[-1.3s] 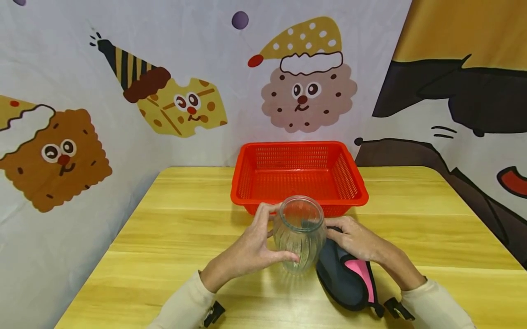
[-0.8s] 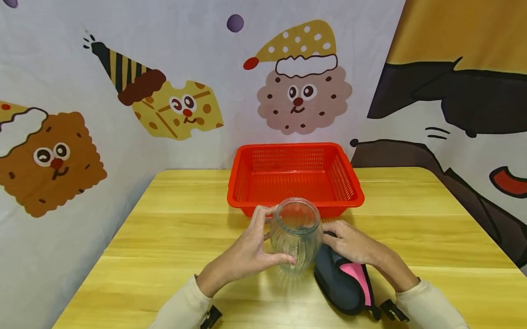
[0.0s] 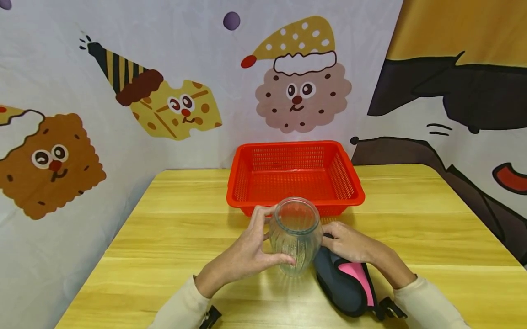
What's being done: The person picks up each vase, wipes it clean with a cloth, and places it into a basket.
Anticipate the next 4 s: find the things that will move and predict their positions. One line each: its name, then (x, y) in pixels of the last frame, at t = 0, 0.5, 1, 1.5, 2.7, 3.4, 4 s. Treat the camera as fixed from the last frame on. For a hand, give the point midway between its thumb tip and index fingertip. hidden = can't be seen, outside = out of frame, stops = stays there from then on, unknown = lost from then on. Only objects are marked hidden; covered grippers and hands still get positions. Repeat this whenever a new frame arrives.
dark gray and pink cloth: (343, 278) (343, 280) (343, 283) (343, 283) (344, 266) (338, 243) (335, 249)
right hand: (315, 243) (315, 246) (314, 249) (316, 250) (323, 222) (321, 202) (315, 208)

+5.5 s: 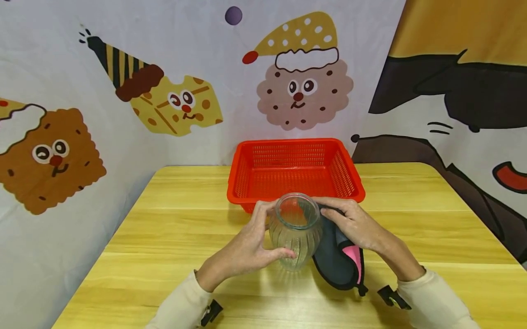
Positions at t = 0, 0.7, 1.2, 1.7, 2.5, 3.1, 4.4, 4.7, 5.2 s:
dark gray and pink cloth: (337, 251) (336, 254) (335, 255) (335, 258) (335, 261) (336, 263) (337, 268) stops
right hand: (316, 206) (314, 210) (313, 212) (312, 215) (312, 219) (313, 222) (314, 226) (314, 228) (314, 230)

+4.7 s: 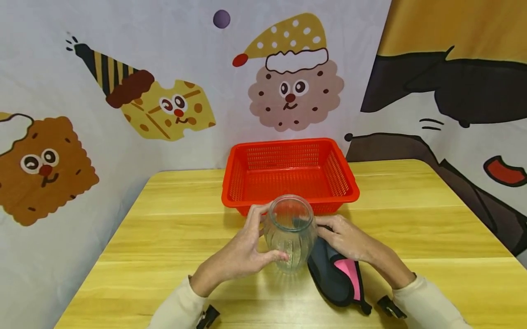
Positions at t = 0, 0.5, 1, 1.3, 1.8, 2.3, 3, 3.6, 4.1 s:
dark gray and pink cloth: (334, 269) (336, 270) (336, 272) (337, 274) (337, 276) stops
right hand: (309, 229) (309, 231) (310, 238) (310, 240) (308, 243) (309, 246) (307, 246) stops

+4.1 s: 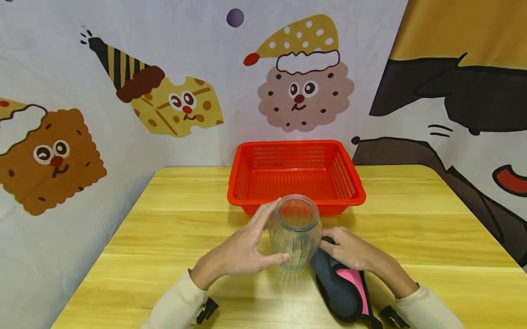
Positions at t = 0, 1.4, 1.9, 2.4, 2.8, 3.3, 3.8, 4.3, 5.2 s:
dark gray and pink cloth: (341, 282) (331, 244) (332, 244) (334, 246) (335, 249) (337, 250) (336, 252) (337, 253) (338, 257)
right hand: (313, 243) (317, 204) (316, 204) (315, 204) (315, 204) (315, 205) (314, 208) (314, 209) (315, 212)

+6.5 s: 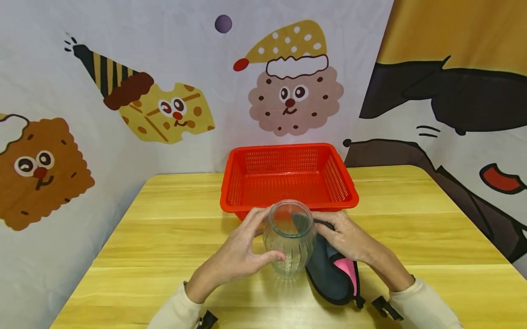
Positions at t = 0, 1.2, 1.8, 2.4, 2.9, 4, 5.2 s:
dark gray and pink cloth: (332, 265) (332, 268) (332, 269) (332, 271) (332, 273) (334, 277) (335, 284)
right hand: (306, 222) (307, 226) (305, 229) (307, 233) (308, 235) (309, 242) (309, 249)

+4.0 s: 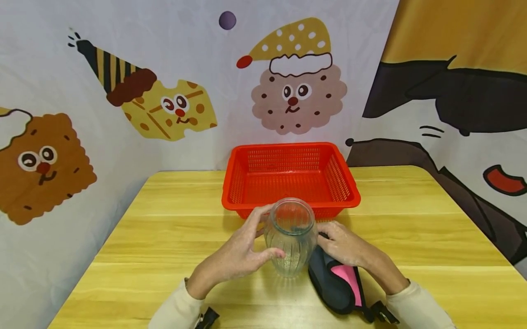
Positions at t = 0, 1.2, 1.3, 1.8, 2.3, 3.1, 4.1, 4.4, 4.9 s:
dark gray and pink cloth: (335, 276) (336, 282) (336, 282) (335, 283) (335, 284) (335, 285) (333, 246) (330, 246) (330, 251)
right hand: (311, 240) (311, 248) (311, 248) (311, 249) (309, 249) (307, 250) (316, 201) (310, 204) (306, 208)

